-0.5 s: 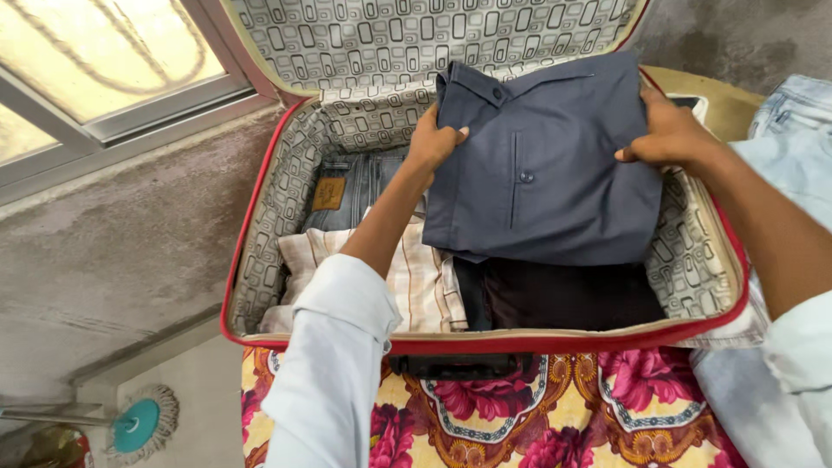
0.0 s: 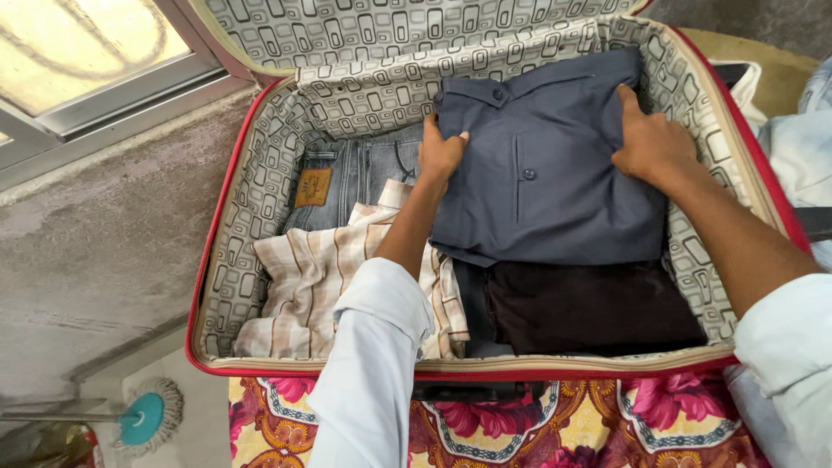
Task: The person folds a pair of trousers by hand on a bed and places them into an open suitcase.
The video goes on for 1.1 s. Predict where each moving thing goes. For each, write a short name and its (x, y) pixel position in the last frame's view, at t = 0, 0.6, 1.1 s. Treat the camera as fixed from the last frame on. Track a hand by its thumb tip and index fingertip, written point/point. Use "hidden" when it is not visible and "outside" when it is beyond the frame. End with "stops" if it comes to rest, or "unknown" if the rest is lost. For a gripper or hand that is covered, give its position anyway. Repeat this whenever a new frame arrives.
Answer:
left hand: (464, 137)/(429, 111) (493, 159)/(482, 122) (496, 169)/(479, 145)
right hand: (616, 160)/(628, 85) (576, 161)/(576, 113) (570, 154)/(587, 133)

